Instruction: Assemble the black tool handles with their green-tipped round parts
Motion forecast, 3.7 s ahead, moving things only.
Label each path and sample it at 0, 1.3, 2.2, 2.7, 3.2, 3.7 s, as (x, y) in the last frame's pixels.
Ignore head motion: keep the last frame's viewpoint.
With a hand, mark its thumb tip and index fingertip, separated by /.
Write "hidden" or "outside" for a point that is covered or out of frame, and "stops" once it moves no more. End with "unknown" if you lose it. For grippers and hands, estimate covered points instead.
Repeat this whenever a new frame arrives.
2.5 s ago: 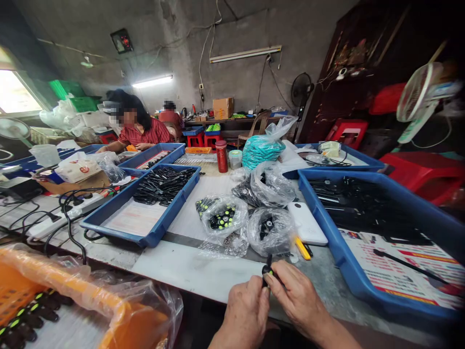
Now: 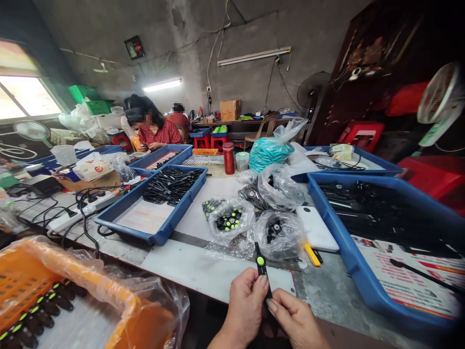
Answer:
black two-handled tool with green pivot: (262, 271) (267, 280) (278, 282) (264, 273) (262, 275) (261, 278)
left hand: (269, 276)/(262, 292) (275, 286)/(269, 304) (271, 298)/(277, 313) (272, 277)/(266, 297) (269, 281)/(263, 301) (266, 283)/(257, 304)
right hand: (267, 298)/(275, 320) (272, 308)/(273, 331) (281, 280)/(285, 298) (270, 301)/(280, 323) (272, 301)/(286, 323) (279, 302)/(292, 323)

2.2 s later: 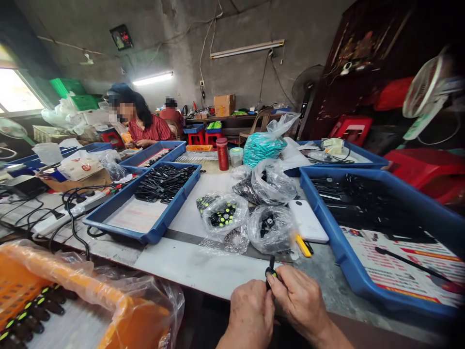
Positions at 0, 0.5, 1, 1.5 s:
black two-handled tool with green pivot: (270, 275) (257, 267) (255, 269) (254, 272)
left hand: (264, 291)/(269, 305) (264, 271)/(259, 290) (261, 274)/(255, 295) (258, 278)/(250, 298)
right hand: (272, 274)/(277, 290) (262, 293)/(272, 314) (265, 294)/(278, 314) (270, 295)/(284, 314)

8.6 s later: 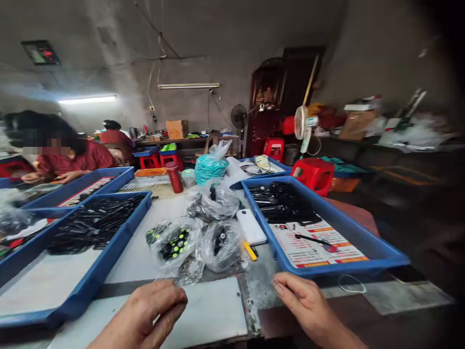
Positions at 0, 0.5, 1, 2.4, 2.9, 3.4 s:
long black tool handle: (314, 240) (310, 236) hidden (199, 315) (199, 310) (208, 314)
small metal washer: hidden hidden hidden hidden (218, 259) (215, 285)
right hand: (275, 282)/(275, 296) (319, 237)/(313, 241) unknown

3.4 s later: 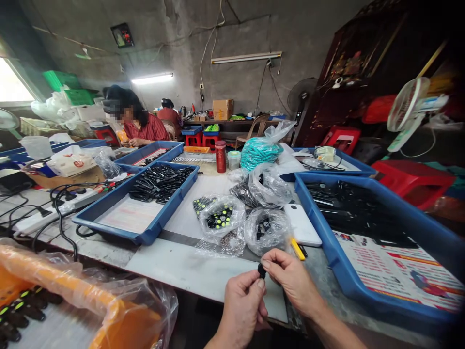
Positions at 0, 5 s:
left hand: (268, 278)/(267, 294) (260, 275)/(269, 277)

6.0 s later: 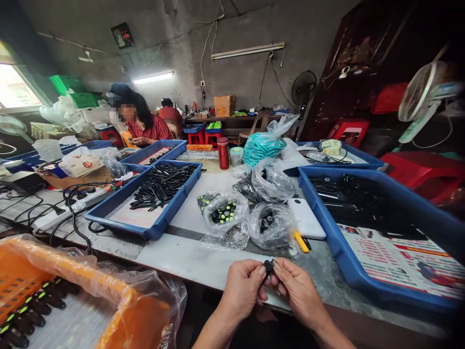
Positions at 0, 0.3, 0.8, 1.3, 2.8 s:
left hand: (272, 264)/(272, 283) (269, 265)/(271, 283) (267, 270)/(271, 285) (267, 272)/(274, 280) (265, 277)/(268, 279)
right hand: (272, 261)/(270, 279) (273, 263)/(270, 281) (271, 269)/(272, 284) (273, 271)/(277, 284) (270, 265)/(276, 284)

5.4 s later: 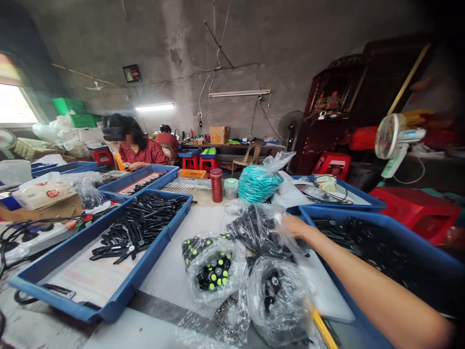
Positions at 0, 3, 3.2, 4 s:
black round cap: hidden (297, 249) (314, 298) outside

